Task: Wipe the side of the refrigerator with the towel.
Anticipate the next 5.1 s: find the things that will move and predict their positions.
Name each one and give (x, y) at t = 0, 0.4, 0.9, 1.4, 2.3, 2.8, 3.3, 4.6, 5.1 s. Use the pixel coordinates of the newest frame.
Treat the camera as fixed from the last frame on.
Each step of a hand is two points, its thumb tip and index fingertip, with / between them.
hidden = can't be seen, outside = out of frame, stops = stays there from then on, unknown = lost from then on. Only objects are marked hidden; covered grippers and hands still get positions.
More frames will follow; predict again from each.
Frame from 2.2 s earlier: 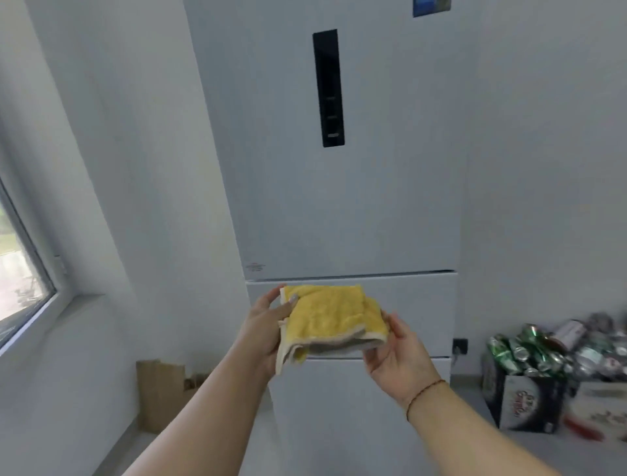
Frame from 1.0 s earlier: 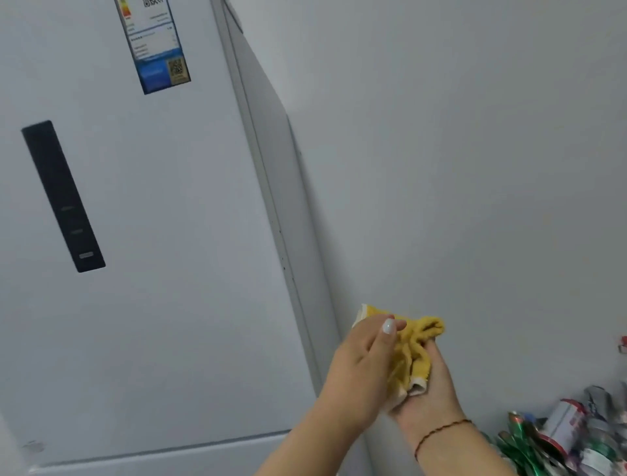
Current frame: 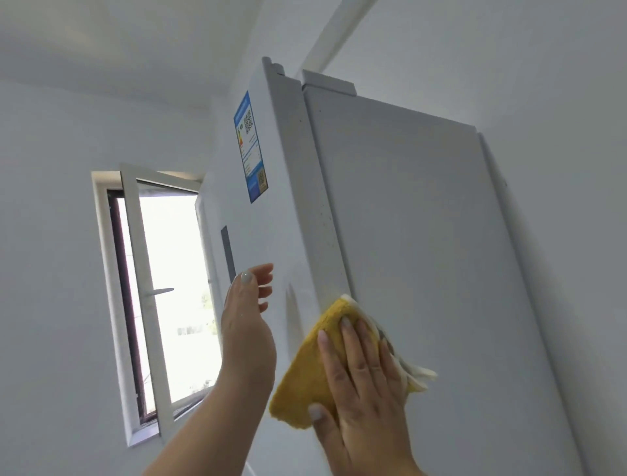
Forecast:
yellow towel with white trim: (323, 358) (291, 182) (286, 118) (306, 222) outside outside outside outside outside
left hand: (243, 277)/(273, 269) (258, 172)/(260, 147) (254, 99)/(270, 53) (294, 239)/(303, 202) outside outside outside outside outside
right hand: (311, 390)/(325, 326) (288, 197)/(295, 147) (280, 84)/(274, 48) (305, 236)/(302, 186) outside/(370, 458) outside outside outside outside

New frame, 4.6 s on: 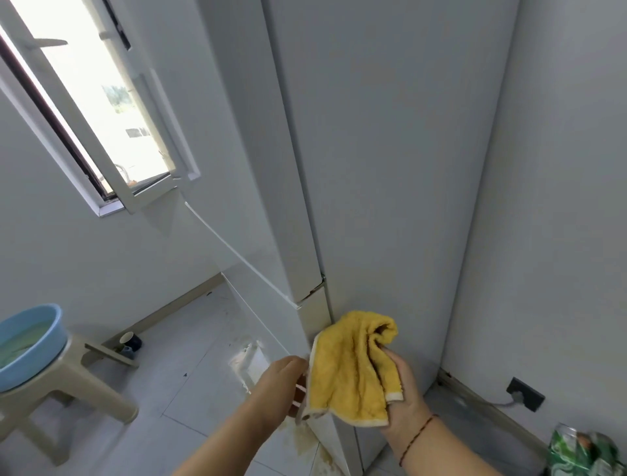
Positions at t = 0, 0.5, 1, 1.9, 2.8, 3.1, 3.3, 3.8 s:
yellow towel with white trim: (353, 368) (359, 409) (328, 371) (327, 373) (313, 332) (355, 395) (368, 439) (374, 464)
left hand: (302, 364)/(312, 385) (330, 395)/(339, 405) (309, 380)/(320, 368) (310, 380)/(322, 370) (273, 333)/(283, 314) (314, 386)/(332, 393) (337, 414)/(359, 423) (353, 456)/(368, 462)
right hand: (367, 353)/(338, 340) (396, 359)/(357, 382) (365, 321)/(333, 338) (362, 328)/(333, 338) (382, 301)/(330, 313) (409, 349)/(362, 360) (407, 390)/(371, 399) (394, 426)/(372, 445)

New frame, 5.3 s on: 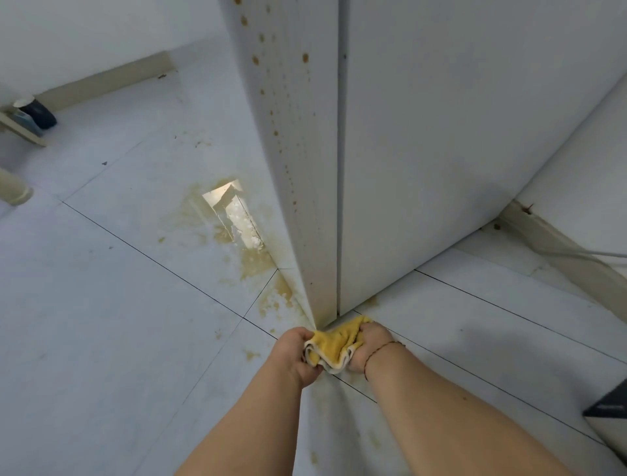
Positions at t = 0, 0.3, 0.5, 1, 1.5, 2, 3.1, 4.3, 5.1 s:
yellow towel with white trim: (334, 344) (330, 338) (326, 330) (324, 301) (309, 185) hidden hidden hidden hidden
left hand: (317, 340)/(324, 340) (317, 336)/(329, 331) (315, 330)/(326, 316) (305, 302)/(323, 282) (248, 176)/(276, 151) unknown

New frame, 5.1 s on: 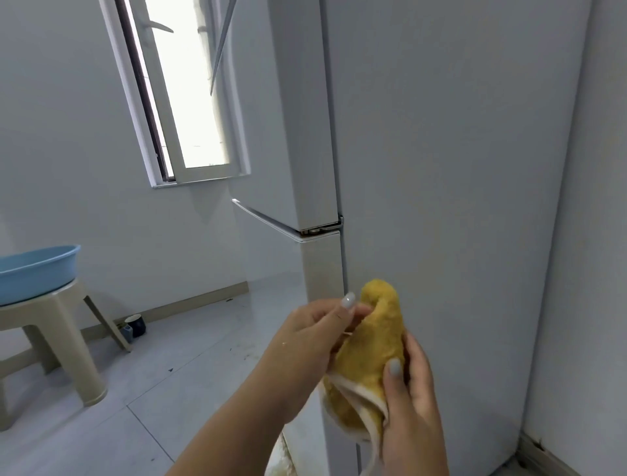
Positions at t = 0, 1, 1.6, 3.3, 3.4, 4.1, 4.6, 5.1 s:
yellow towel with white trim: (367, 353) (308, 299) (320, 340) outside outside outside (346, 402) (330, 216)
left hand: (360, 299)/(379, 318) (272, 265)/(286, 257) (302, 320)/(293, 350) outside outside outside (307, 397)/(312, 389) (283, 216)/(286, 204)
right hand: (383, 372)/(392, 326) (311, 329)/(319, 284) (317, 371)/(334, 333) unknown

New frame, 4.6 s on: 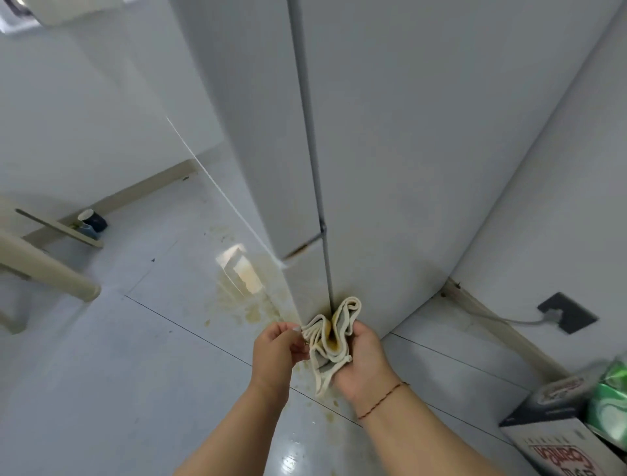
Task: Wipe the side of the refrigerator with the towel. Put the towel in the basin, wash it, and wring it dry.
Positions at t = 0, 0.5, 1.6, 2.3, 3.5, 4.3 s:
yellow towel with white trim: (330, 340) (316, 260) outside outside outside outside
left hand: (298, 340)/(302, 336) (254, 245)/(256, 236) outside outside outside outside
right hand: (340, 316)/(316, 321) (335, 222)/(296, 221) outside outside outside outside

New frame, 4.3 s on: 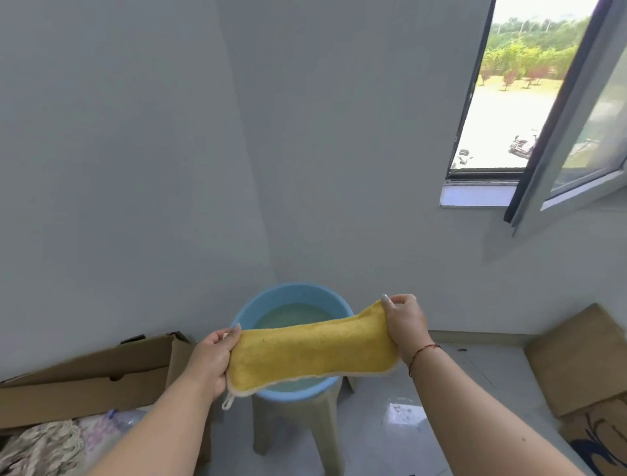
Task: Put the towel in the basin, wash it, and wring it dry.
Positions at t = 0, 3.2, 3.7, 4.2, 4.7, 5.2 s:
yellow towel with white trim: (313, 351) (281, 328) (287, 324) (290, 302) (286, 296) (293, 324)
right hand: (383, 294)/(387, 298) (290, 304)/(295, 321) (294, 332)/(290, 331) (287, 299)/(281, 307) unknown

